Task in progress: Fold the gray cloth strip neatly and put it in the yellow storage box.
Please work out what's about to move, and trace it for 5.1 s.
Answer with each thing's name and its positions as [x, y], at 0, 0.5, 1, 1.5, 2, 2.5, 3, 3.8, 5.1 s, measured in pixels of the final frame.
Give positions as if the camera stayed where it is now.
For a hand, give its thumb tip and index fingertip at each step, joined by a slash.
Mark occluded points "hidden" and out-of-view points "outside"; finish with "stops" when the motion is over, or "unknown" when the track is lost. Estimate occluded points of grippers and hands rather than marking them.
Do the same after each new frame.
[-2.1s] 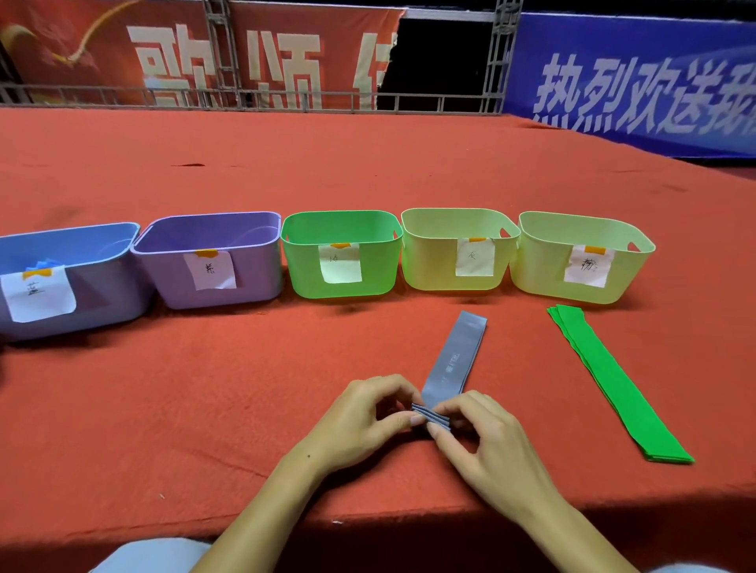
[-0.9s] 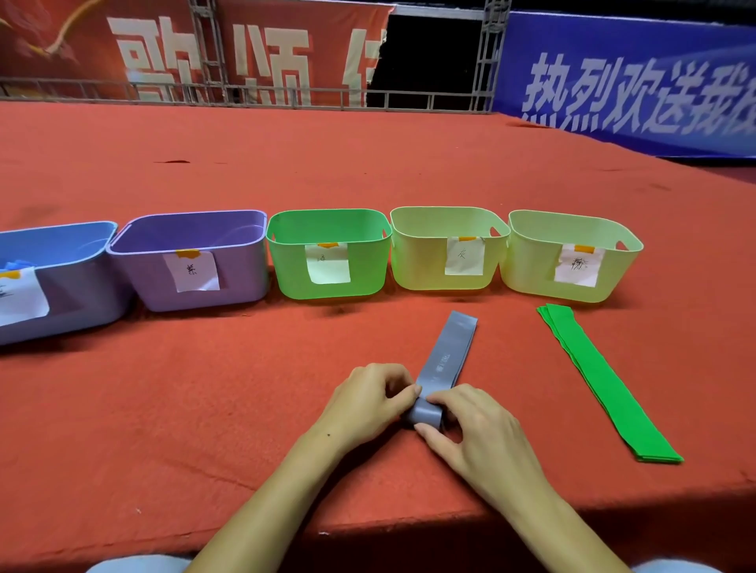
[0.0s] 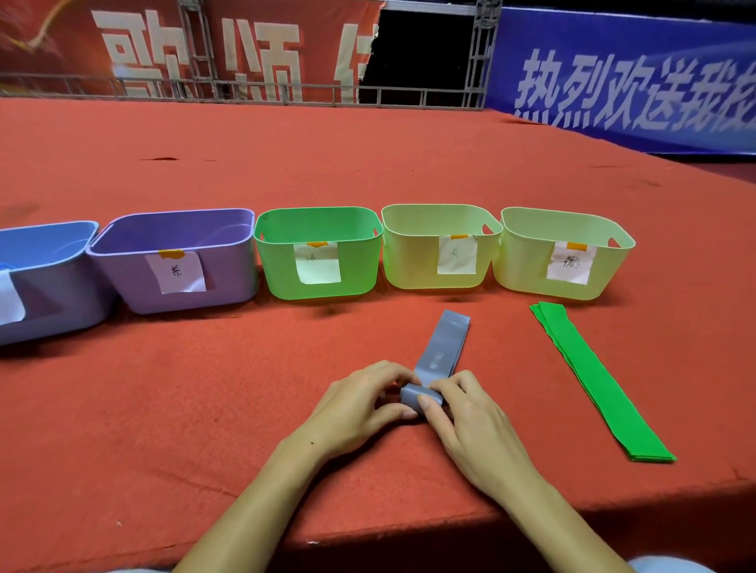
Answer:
left hand: [415, 410]/[417, 380] [418, 394]/[418, 375] [418, 383]/[421, 364] [414, 396]/[425, 358] [417, 391]/[423, 356] [421, 382]/[425, 357] [422, 370]/[427, 358] [426, 390]/[429, 360] [425, 392]/[432, 351]
right hand: [425, 400]/[425, 394] [428, 415]/[431, 384] [421, 408]/[429, 374] [424, 391]/[436, 361] [422, 387]/[436, 368] [430, 397]/[439, 361] [434, 392]/[442, 369] [442, 381]/[441, 365] [444, 375]/[450, 380]

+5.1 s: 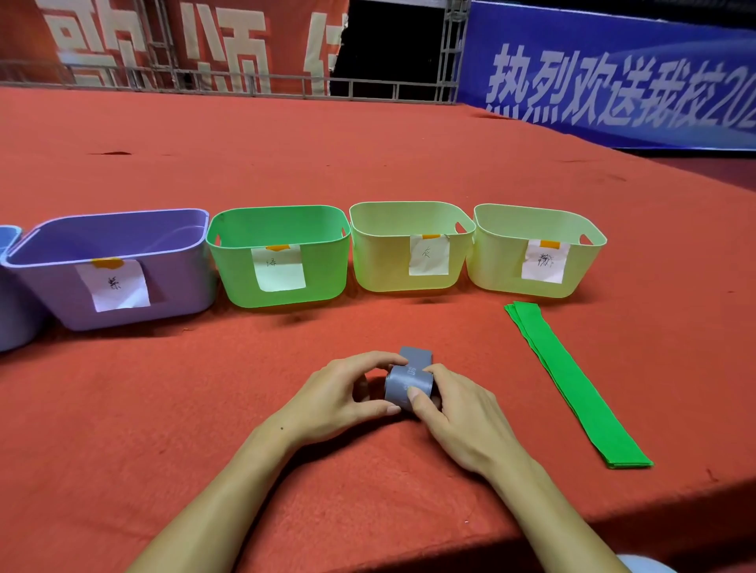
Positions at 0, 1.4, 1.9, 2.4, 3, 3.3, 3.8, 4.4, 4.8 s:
gray cloth strip: [409, 380] [395, 388] [395, 385] [390, 377] [382, 369] [382, 367] [406, 316] [417, 195] [411, 205]
left hand: [397, 407]/[404, 362] [390, 397]/[393, 367] [393, 412]/[394, 369] [391, 391]/[384, 357] [376, 406]/[386, 340] [378, 399]/[383, 345] [409, 353]/[402, 291] [408, 216]/[409, 180] [413, 215]/[406, 190]
right hand: [416, 389]/[424, 392] [406, 403]/[404, 380] [407, 390]/[398, 368] [390, 414]/[396, 347] [373, 393]/[389, 355] [373, 386]/[396, 358] [408, 338]/[415, 287] [412, 218]/[431, 166] [410, 222]/[416, 185]

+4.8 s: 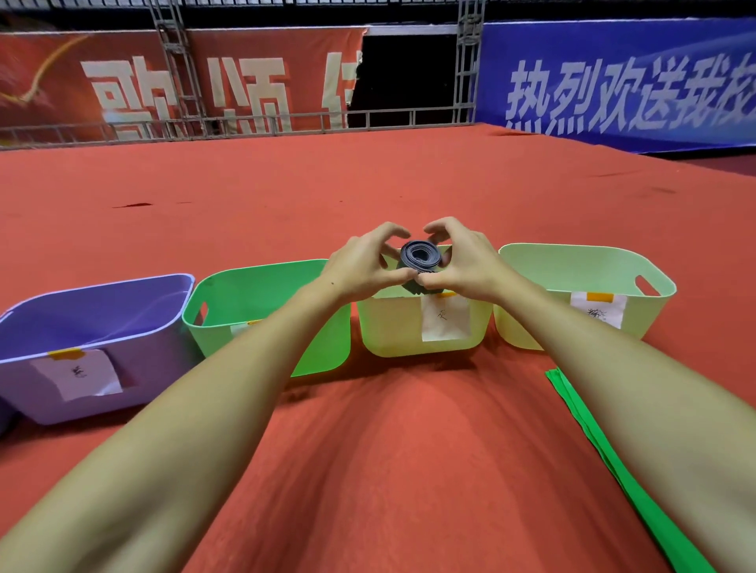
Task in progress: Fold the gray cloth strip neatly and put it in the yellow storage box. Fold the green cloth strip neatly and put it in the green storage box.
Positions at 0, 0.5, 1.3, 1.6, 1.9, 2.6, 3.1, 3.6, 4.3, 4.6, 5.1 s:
gray cloth strip: [419, 260] [412, 280] hidden hidden hidden hidden hidden hidden hidden hidden hidden
green cloth strip: [619, 473] [619, 473] [619, 473] [619, 473] [619, 473] [624, 467] [611, 467] [580, 466] [577, 469] stops
left hand: [421, 274]/[412, 241] [414, 291]/[401, 272] [422, 279]/[414, 275] [451, 287]/[446, 281] [548, 397]/[536, 375] outside outside outside [587, 566]/[580, 549] outside/[587, 539] outside/[579, 546]
right hand: [418, 281]/[425, 233] [419, 294]/[414, 258] [426, 277]/[420, 270] [464, 291]/[453, 273] [559, 404]/[543, 367] outside outside outside outside outside outside/[621, 562]

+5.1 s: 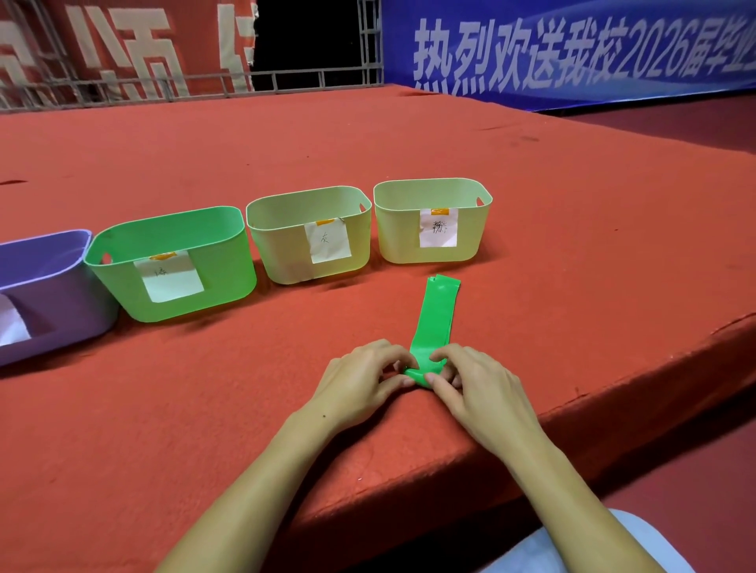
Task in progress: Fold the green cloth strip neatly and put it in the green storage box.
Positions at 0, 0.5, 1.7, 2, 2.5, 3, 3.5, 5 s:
left hand: [414, 378]/[412, 364] [413, 375]/[414, 360] [418, 366]/[416, 345] [417, 354]/[417, 340] [420, 353]/[419, 337] [420, 360]/[423, 334] [421, 350]/[426, 330] [412, 326]/[441, 323]
right hand: [427, 380]/[433, 363] [422, 383]/[434, 366] [430, 358]/[434, 348] [427, 364]/[437, 331] [425, 363]/[428, 341] [427, 353]/[432, 336] [432, 355]/[438, 328] [437, 358]/[442, 350]

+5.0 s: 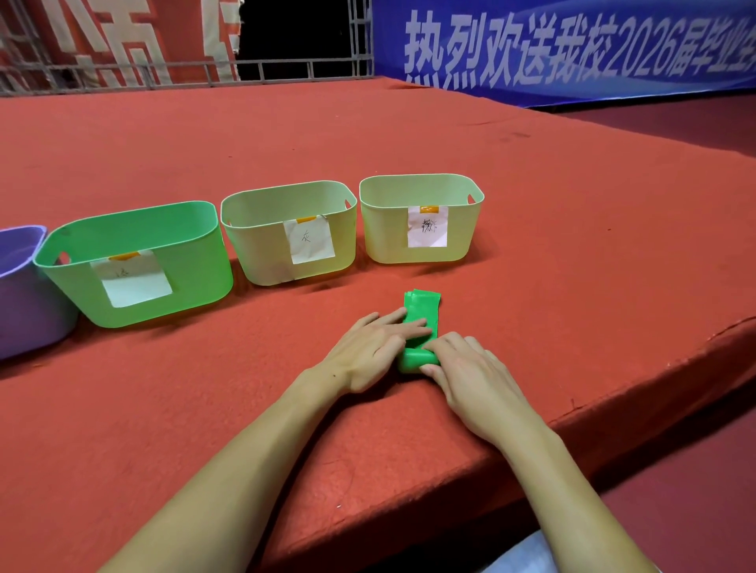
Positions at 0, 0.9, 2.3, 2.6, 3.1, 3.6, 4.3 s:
green cloth strip: [419, 340] [418, 338] [422, 338] [421, 338] [418, 324] [420, 323] [422, 317]
left hand: [398, 334]/[429, 328] [411, 357]/[408, 344] [406, 334]/[415, 329] [405, 331]/[406, 326] [405, 327]/[406, 323] [406, 310]/[407, 314] [407, 315]/[412, 306]
right hand: [424, 368]/[429, 358] [420, 357]/[431, 363] [414, 355]/[419, 334] [408, 359]/[416, 324] [414, 335]/[432, 326] [410, 344]/[426, 312] [416, 332]/[430, 312]

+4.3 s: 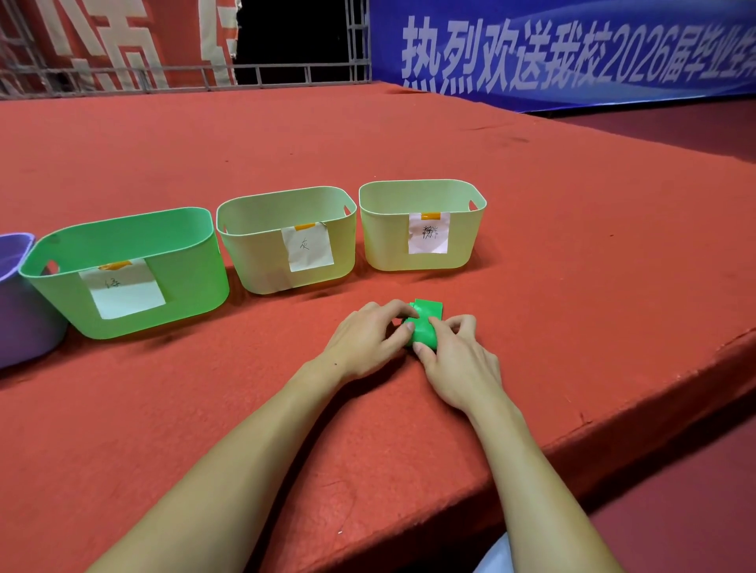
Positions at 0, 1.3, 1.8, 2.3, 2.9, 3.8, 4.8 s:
green cloth strip: [424, 327] [422, 310] [423, 306] [424, 301] [406, 291] [246, 368] [141, 341]
left hand: [409, 325]/[414, 316] [412, 330]/[414, 300] [411, 308]/[413, 294] [413, 293]/[411, 296] [415, 322]/[393, 271] [254, 391]/[246, 340] [142, 362]/[128, 322]
right hand: [418, 343]/[433, 322] [422, 319]/[436, 307] [422, 317]/[430, 291] [420, 313]/[433, 283] [406, 287]/[422, 300] [239, 366]/[254, 348] [149, 362]/[144, 322]

